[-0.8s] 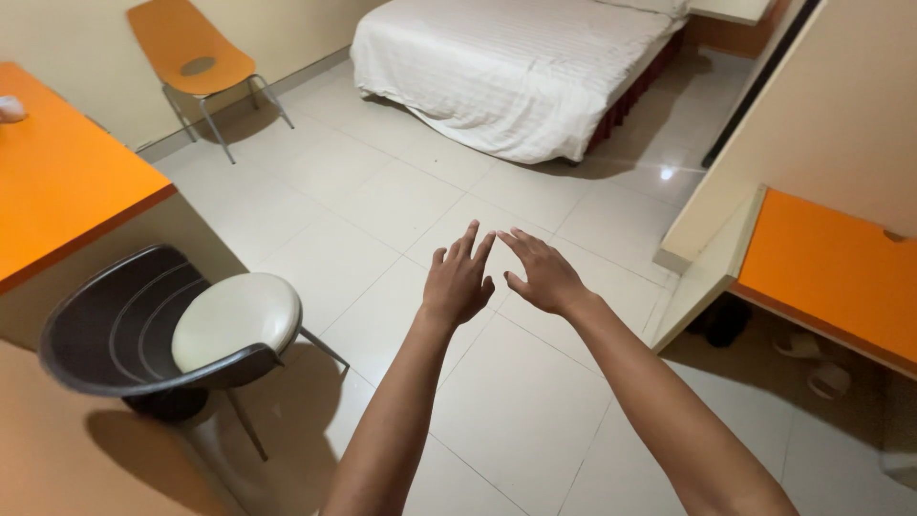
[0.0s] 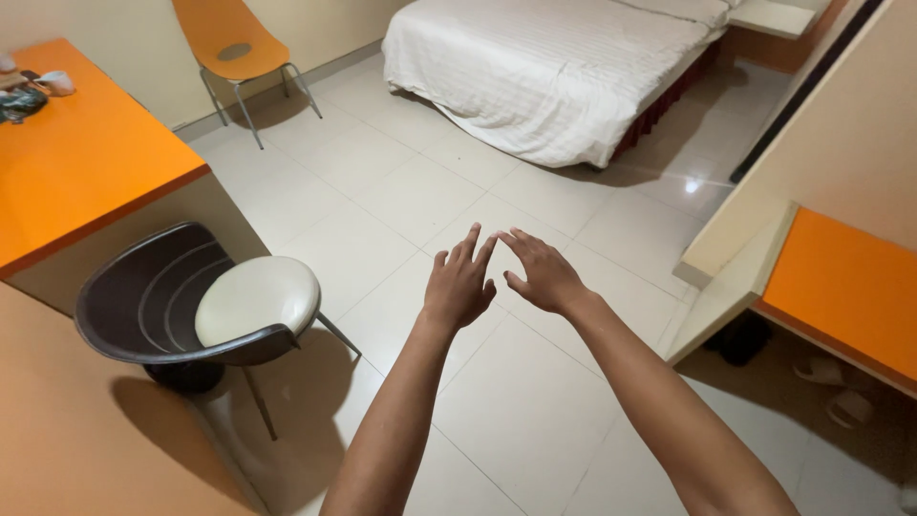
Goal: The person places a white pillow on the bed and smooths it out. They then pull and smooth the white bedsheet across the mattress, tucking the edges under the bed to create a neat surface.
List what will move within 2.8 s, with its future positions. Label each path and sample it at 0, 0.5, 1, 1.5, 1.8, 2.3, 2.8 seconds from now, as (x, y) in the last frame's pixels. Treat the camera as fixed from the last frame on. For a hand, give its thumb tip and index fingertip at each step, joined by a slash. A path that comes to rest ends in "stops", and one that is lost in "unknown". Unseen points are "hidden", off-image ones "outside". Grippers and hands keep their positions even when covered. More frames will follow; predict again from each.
left hand: (489, 283)/(490, 234) (414, 291)/(407, 243) (394, 296)/(388, 247) (392, 298)/(387, 251) (393, 303)/(390, 256) (391, 301)/(385, 254) (385, 309)/(379, 261)
right hand: (506, 276)/(500, 232) (430, 283)/(420, 241) (410, 290)/(401, 249) (409, 285)/(401, 244) (404, 289)/(398, 248) (402, 291)/(394, 250) (397, 306)/(391, 264)

